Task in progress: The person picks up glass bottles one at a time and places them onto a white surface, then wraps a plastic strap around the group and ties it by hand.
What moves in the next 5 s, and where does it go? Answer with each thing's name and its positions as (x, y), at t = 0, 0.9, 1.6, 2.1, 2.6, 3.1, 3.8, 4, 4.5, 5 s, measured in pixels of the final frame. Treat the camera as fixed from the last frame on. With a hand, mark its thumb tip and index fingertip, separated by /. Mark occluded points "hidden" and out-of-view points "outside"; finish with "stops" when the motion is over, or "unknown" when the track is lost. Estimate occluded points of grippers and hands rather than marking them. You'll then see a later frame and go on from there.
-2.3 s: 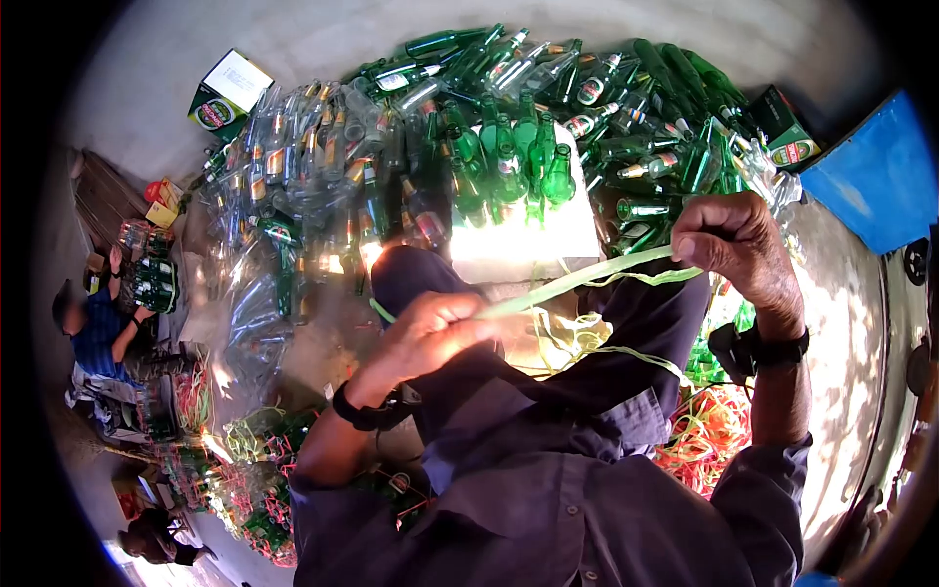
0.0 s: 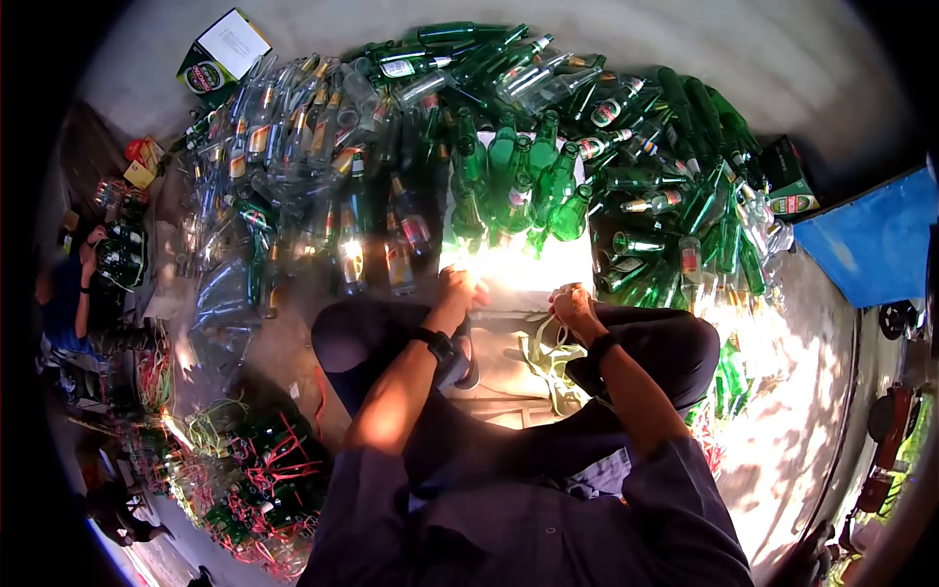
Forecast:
light green plastic strap: (540, 326) (510, 343) (507, 350) (515, 336) (513, 270) (511, 264) (486, 291) (482, 280) (489, 285) (480, 280)
left hand: (474, 267)/(480, 275) (482, 273)/(490, 282) (484, 274)/(496, 285) (493, 267)/(497, 270) (465, 256)/(460, 256) (472, 269)/(458, 243) (448, 211)/(454, 210) (455, 193)/(460, 189) (462, 194)/(463, 192) (449, 164)/(458, 164)
right hand: (563, 281)/(559, 289) (502, 299)/(495, 294) (468, 311)/(471, 324) (511, 315)/(511, 301) (545, 258)/(549, 247) (552, 257)/(542, 256) (588, 208)/(583, 211) (588, 207)/(577, 207) (583, 200)/(567, 200) (572, 173)/(559, 171)

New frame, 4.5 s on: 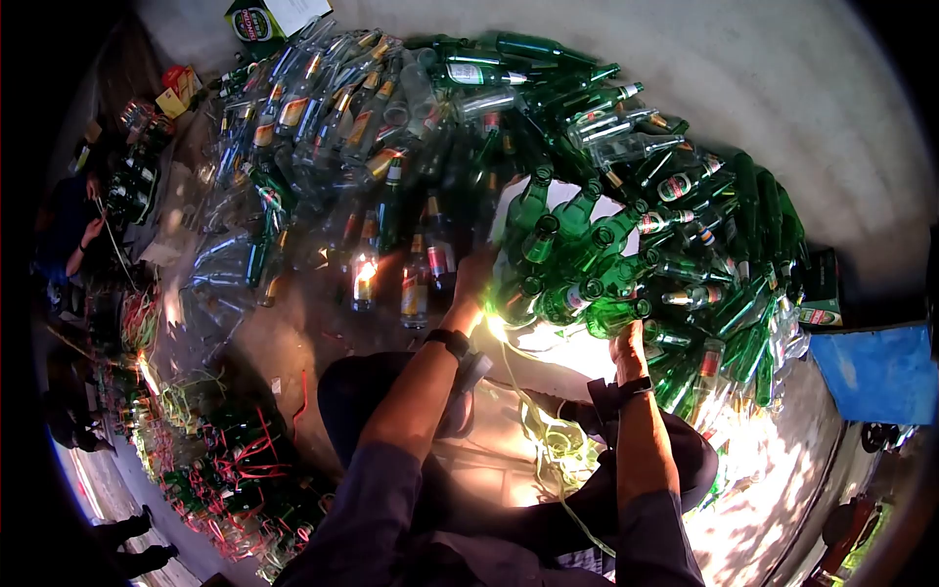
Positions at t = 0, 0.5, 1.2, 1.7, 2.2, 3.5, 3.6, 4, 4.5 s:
light green plastic strap: (511, 360) (504, 358) (505, 359) (518, 355) (524, 364) (524, 352) (526, 354) (483, 259) (466, 229)
left hand: (507, 251)/(508, 248) (502, 217)/(511, 215) (510, 223)/(523, 226) (488, 243)/(509, 253) (485, 249)/(504, 260) (494, 318)/(494, 322) (491, 314)/(492, 320) (472, 273)/(475, 274) (436, 264)/(441, 258)
right hand: (634, 294)/(615, 286) (634, 265)/(618, 255) (645, 255)/(626, 239) (636, 267)/(619, 254) (629, 291)/(612, 280) (582, 338)/(570, 339) (594, 341)/(589, 344) (651, 317)/(642, 315) (629, 331)/(621, 331)

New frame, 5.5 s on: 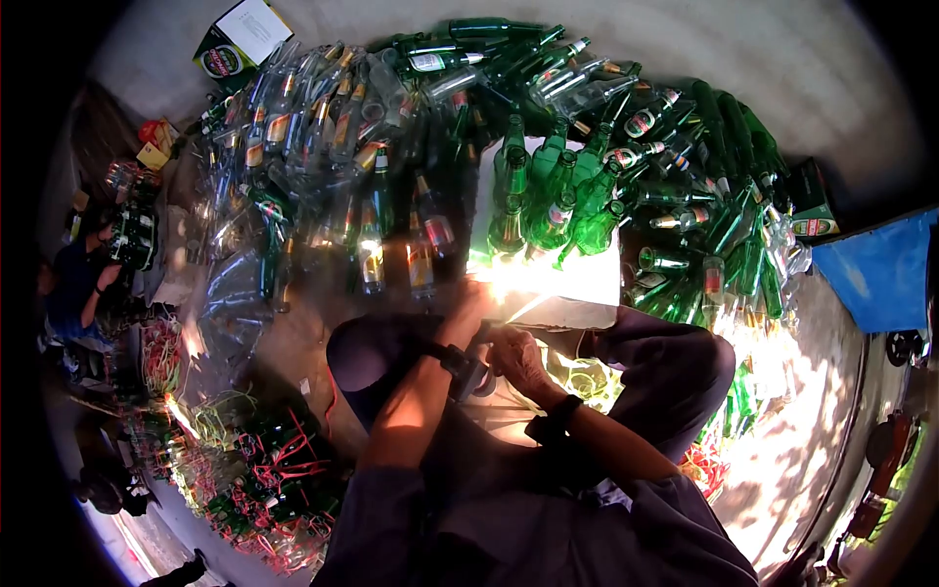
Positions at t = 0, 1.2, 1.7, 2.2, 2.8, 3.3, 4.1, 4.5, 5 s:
light green plastic strap: (521, 310) (507, 298) (511, 296) (507, 293) (490, 278) (489, 276) (498, 290) (496, 290) (486, 285)
left hand: (495, 274)/(498, 281) (492, 280)/(502, 289) (505, 281)/(502, 285) (502, 278)/(502, 291) (454, 251)/(462, 258) (458, 253)/(459, 257) (473, 291)/(470, 288) (471, 291)/(470, 286) (467, 287)/(463, 279)
right hand: (494, 329)/(489, 342) (512, 284)/(509, 279) (530, 280)/(525, 272) (519, 295)/(510, 290) (509, 283)/(504, 292) (507, 284)/(508, 291) (502, 291)/(501, 292) (494, 300)/(496, 303) (511, 276)/(497, 287)

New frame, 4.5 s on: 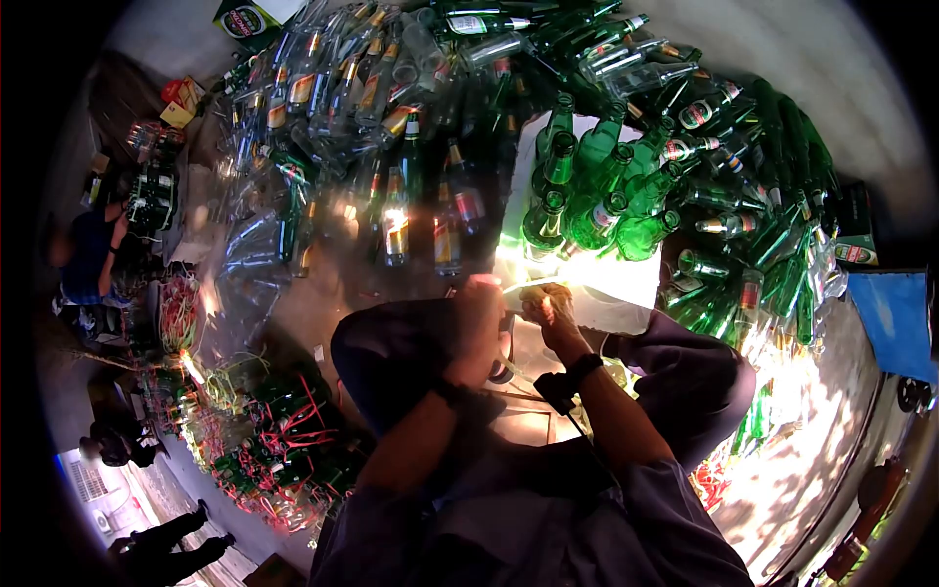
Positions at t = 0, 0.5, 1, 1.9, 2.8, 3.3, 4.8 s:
light green plastic strap: (525, 285) (514, 280) (517, 273) (530, 261) (543, 265) (537, 266) (533, 264)
left hand: (498, 286)/(497, 280) (494, 279)/(491, 271) (485, 257)/(477, 251) (472, 203)/(470, 199) (515, 244)/(508, 236) (514, 258)/(517, 254) (512, 248)/(510, 252)
right hand: (522, 294)/(524, 297) (543, 275)/(527, 283) (552, 266)/(539, 272) (563, 268)/(562, 275) (572, 267)/(569, 273) (547, 272)/(541, 272) (546, 270)/(544, 276)

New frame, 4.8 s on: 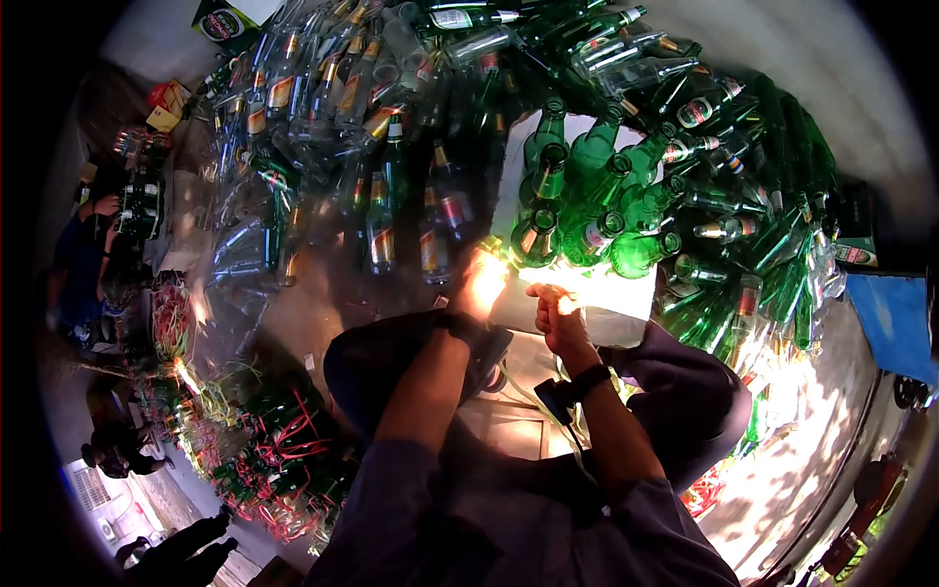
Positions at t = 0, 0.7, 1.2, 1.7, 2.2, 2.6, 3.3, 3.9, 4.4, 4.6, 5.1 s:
light green plastic strap: (522, 277) (516, 271) (516, 302) (504, 321) (512, 298) (515, 293) (515, 280) (517, 278) (515, 281) (519, 280) (524, 283)
left hand: (500, 260)/(498, 265) (492, 249)/(494, 257) (509, 271)/(502, 262) (506, 271)/(505, 277) (510, 283)/(508, 284) (505, 280)/(511, 273) (499, 276)/(503, 264) (502, 276)/(502, 274) (509, 266)/(507, 265) (507, 260)/(500, 272) (505, 252)/(504, 260)
right hand: (536, 285)/(534, 290) (540, 284)/(534, 288) (516, 334)/(504, 320) (501, 330)/(500, 335) (516, 299)/(511, 306) (520, 297)/(515, 307) (509, 282)/(513, 280) (516, 276)/(516, 289) (512, 285)/(510, 290) (515, 286)/(514, 290) (539, 295)/(542, 304)

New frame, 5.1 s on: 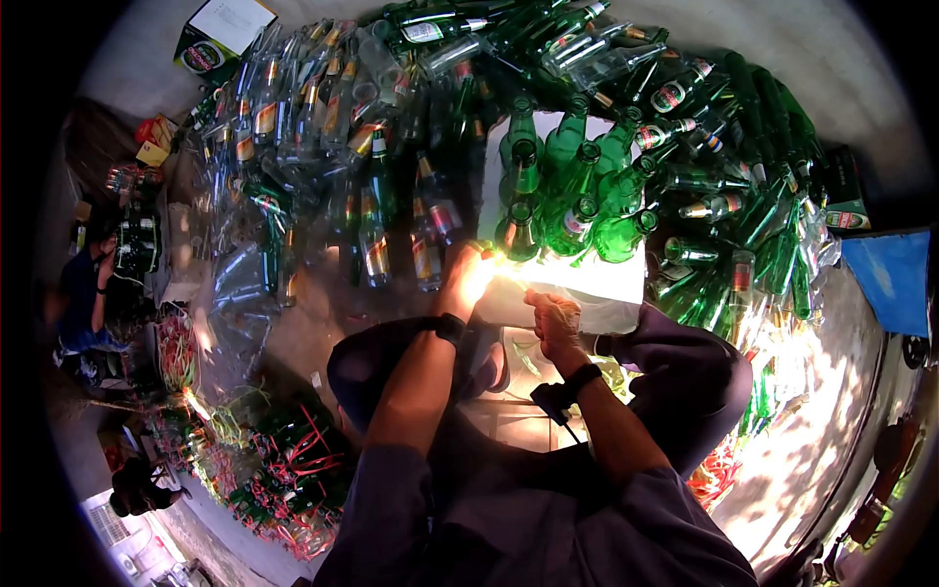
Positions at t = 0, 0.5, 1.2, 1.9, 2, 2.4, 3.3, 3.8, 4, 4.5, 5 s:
light green plastic strap: (514, 279) (515, 282) (514, 302) (523, 316) (528, 324) (517, 271) (560, 266) (608, 271) (614, 288) (536, 356) (586, 356)
left hand: (492, 250)/(492, 258) (484, 253)/(488, 257) (504, 263)/(503, 271) (500, 296)/(514, 282) (517, 316)/(535, 302) (455, 271)/(469, 271) (531, 220)/(525, 194) (532, 223)/(522, 197) (531, 221)/(519, 196) (540, 221)/(531, 199) (571, 367)/(585, 352)
right hand: (529, 289)/(533, 298) (532, 289)/(531, 299) (527, 324)/(521, 318) (534, 333)/(535, 331) (540, 332)/(535, 328) (573, 287)/(570, 297) (581, 269)/(576, 278) (659, 273)/(656, 286) (644, 303)/(645, 312) (530, 372)/(538, 377) (640, 322)/(599, 326)

